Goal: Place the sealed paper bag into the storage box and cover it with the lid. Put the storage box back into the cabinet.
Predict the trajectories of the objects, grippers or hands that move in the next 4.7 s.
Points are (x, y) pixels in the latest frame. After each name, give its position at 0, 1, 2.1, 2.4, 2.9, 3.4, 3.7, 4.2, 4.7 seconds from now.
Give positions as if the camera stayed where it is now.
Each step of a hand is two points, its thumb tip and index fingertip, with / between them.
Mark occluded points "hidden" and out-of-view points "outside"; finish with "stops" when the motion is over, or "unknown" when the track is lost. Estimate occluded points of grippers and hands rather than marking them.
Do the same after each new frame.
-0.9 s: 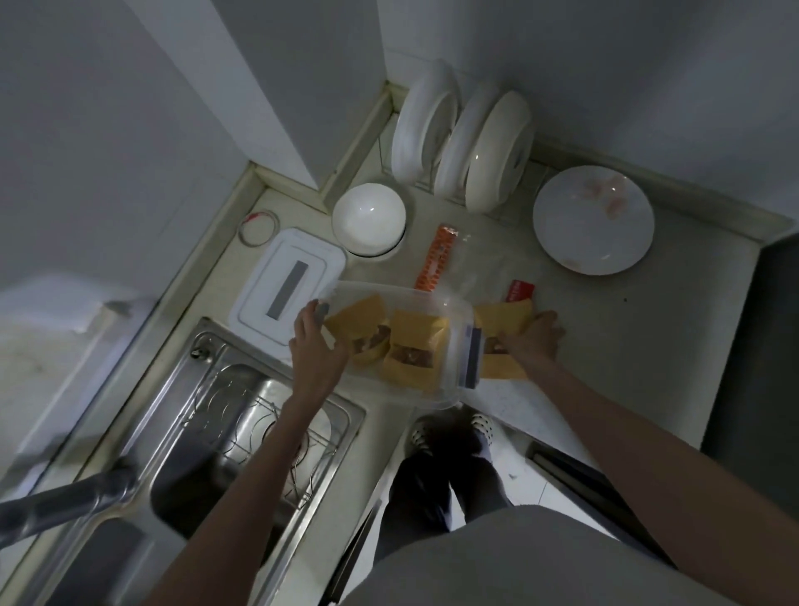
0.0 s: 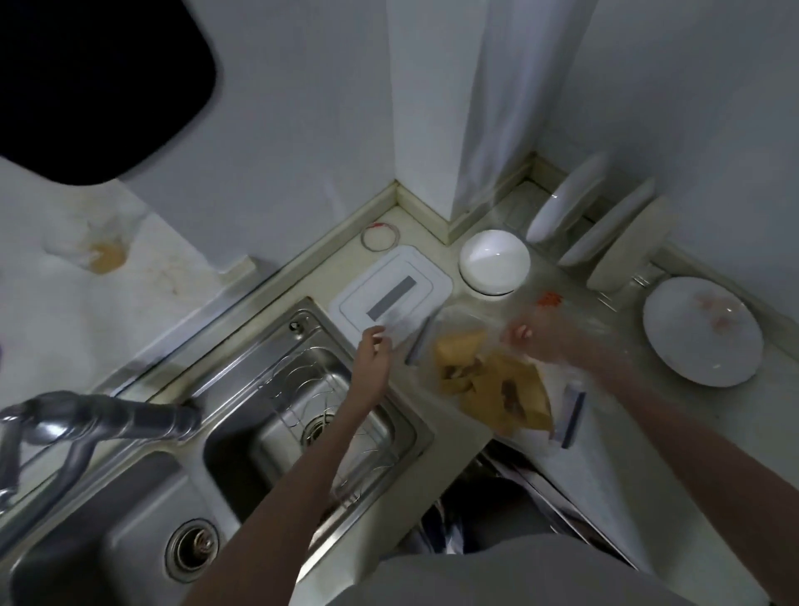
white lid with gray handle: (391, 297) (392, 300) (457, 271) (498, 357) (495, 376) (494, 377) (493, 378) (490, 382) (490, 391)
clear plastic storage box with gray latches: (493, 380) (493, 380) (493, 380) (493, 380) (493, 380) (488, 393) (487, 393) (486, 397) (489, 408)
left hand: (388, 337)/(389, 332) (369, 330)/(345, 322) (382, 292)/(371, 276) (429, 345)/(430, 330) (428, 359)/(428, 349) (430, 364)/(423, 345) (428, 365)/(411, 344) (425, 378)/(416, 369) (432, 403)/(417, 389)
right hand: (513, 336)/(502, 342) (418, 271)/(431, 265) (524, 266)/(542, 241) (563, 392)/(566, 387) (559, 415)/(562, 417) (547, 413)/(599, 394) (555, 422)/(556, 428) (555, 420)/(566, 412) (561, 411)/(566, 403)

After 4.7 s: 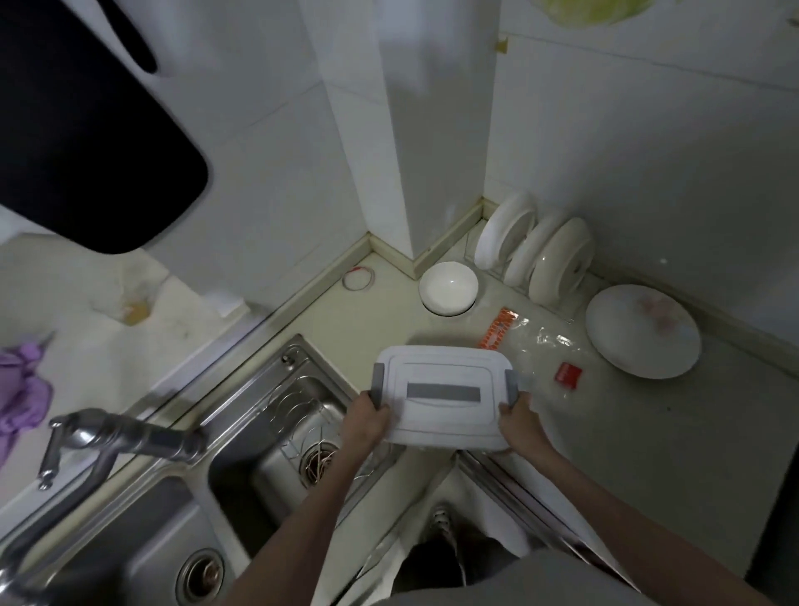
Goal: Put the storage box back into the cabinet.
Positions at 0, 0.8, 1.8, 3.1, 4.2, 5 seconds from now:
white lid with gray handle: (443, 395) (243, 561) hidden hidden hidden outside
clear plastic storage box with gray latches: (443, 410) (268, 558) hidden hidden hidden outside
left hand: (388, 405)/(379, 397) outside unknown
right hand: (503, 406)/(512, 400) (301, 463)/(312, 464) unknown

